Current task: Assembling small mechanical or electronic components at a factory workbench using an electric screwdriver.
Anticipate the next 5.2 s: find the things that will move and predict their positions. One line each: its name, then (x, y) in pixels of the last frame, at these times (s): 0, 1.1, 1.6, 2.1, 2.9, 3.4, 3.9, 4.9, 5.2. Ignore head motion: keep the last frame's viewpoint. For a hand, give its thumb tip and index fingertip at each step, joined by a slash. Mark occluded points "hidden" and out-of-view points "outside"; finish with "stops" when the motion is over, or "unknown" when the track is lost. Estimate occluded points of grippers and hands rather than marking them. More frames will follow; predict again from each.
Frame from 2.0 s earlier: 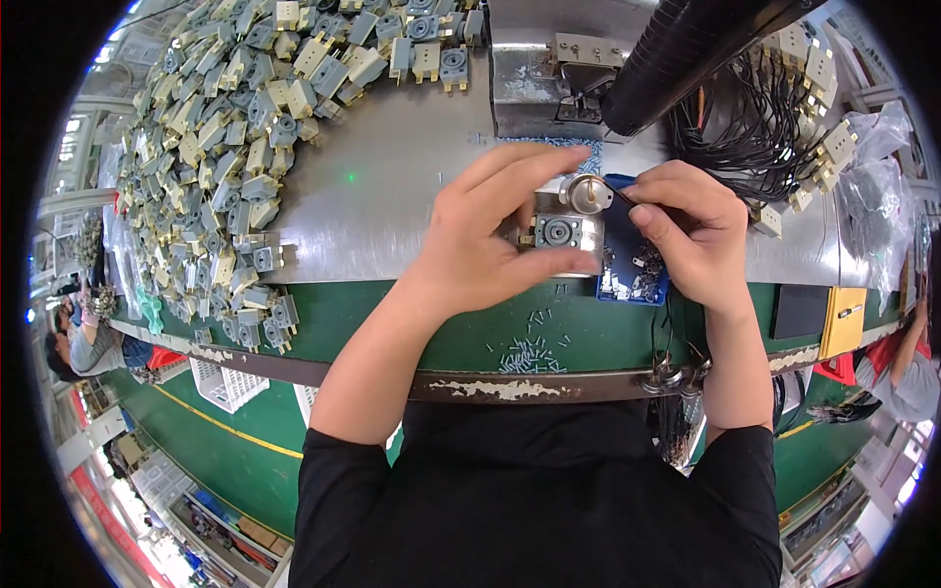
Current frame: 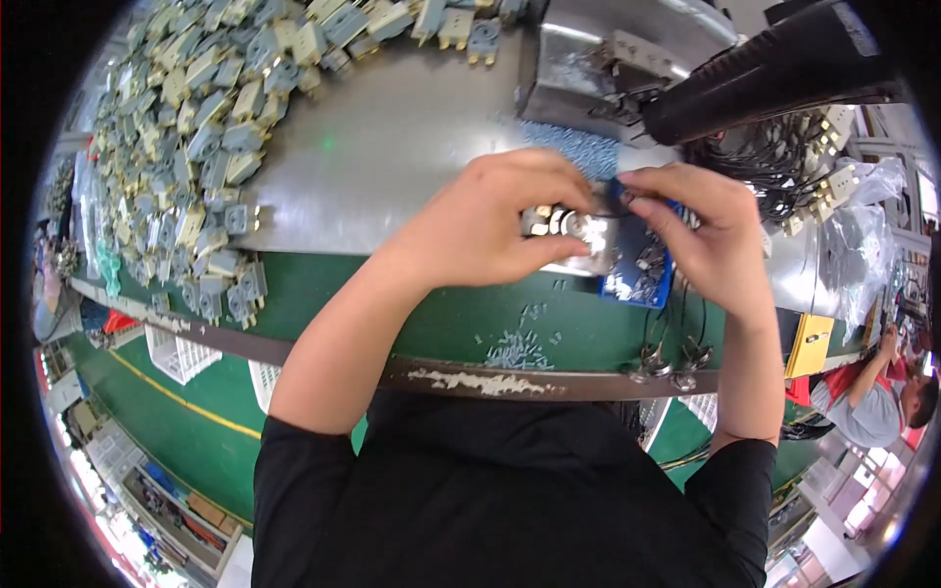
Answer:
black electric screwdriver: (765, 76) (765, 76) (765, 76) (814, 32) (795, 20) (829, 78) (812, 42) (805, 94) (788, 176)
right hand: (644, 203)/(626, 178) (613, 226)/(603, 181) unknown

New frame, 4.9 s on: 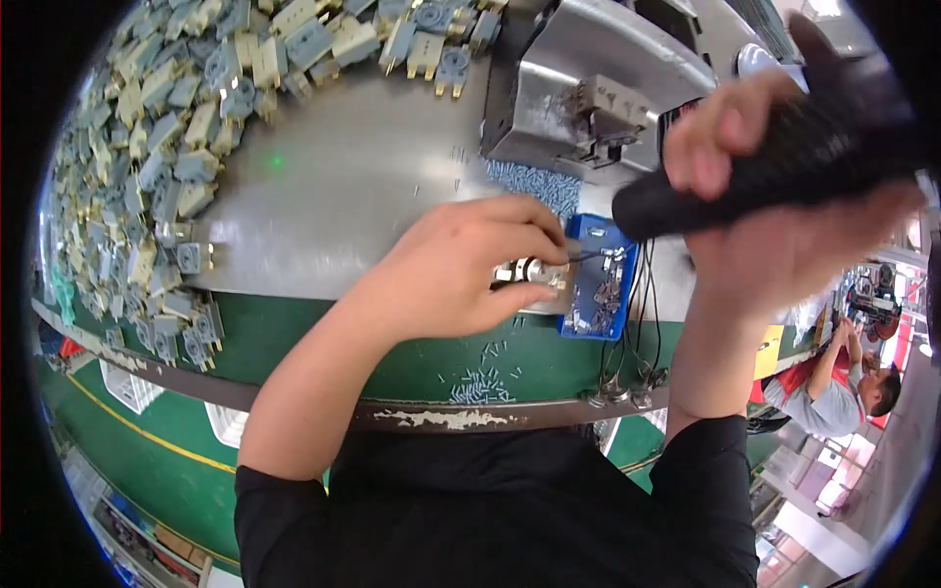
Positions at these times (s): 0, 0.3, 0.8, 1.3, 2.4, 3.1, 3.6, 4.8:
black electric screwdriver: (779, 165) (754, 242) (743, 285) (747, 308) (792, 75) (752, 215) (727, 221) (766, 130)
round metal capsule with black lead: (537, 270) (539, 271) (539, 269) (535, 270) (538, 275) (542, 270) (539, 272) (555, 284)
grey and cream thermostat housing: (516, 270) (520, 272) (521, 269) (518, 269) (516, 275) (524, 271) (523, 273) (533, 286)
right hand: (932, 322)/(783, 6) (901, 376)/(759, 56) (822, 438)/(756, 175) (807, 459)/(744, 155) (906, 147)/outside (897, 419)/(755, 25) (856, 394)/(704, 48) (851, 146)/(731, 86)

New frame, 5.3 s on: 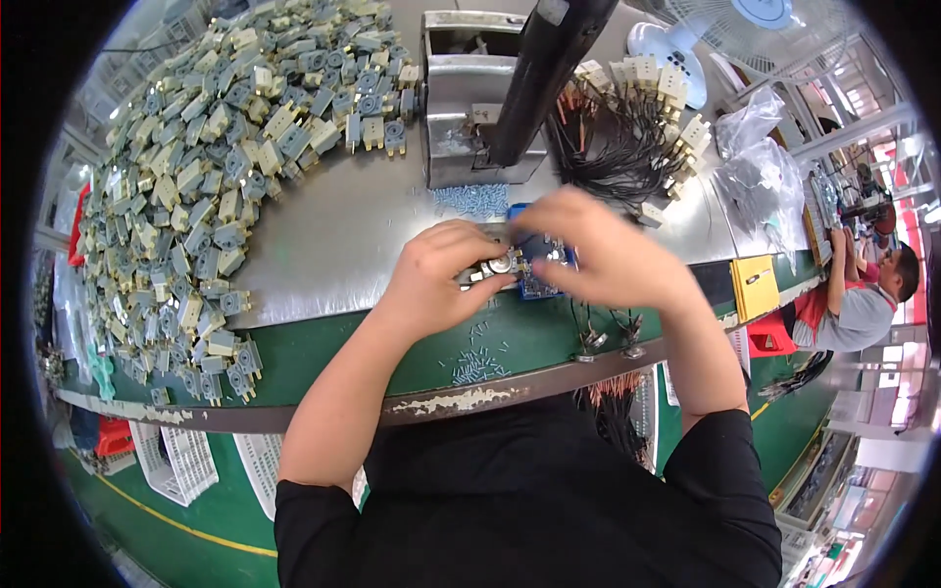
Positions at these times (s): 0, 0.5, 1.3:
left hand: (503, 279)/(502, 252) (497, 264)/(491, 230) (497, 280)/(491, 250)
right hand: (544, 265)/(522, 225) (509, 267)/(514, 236) (603, 242)/(613, 240)

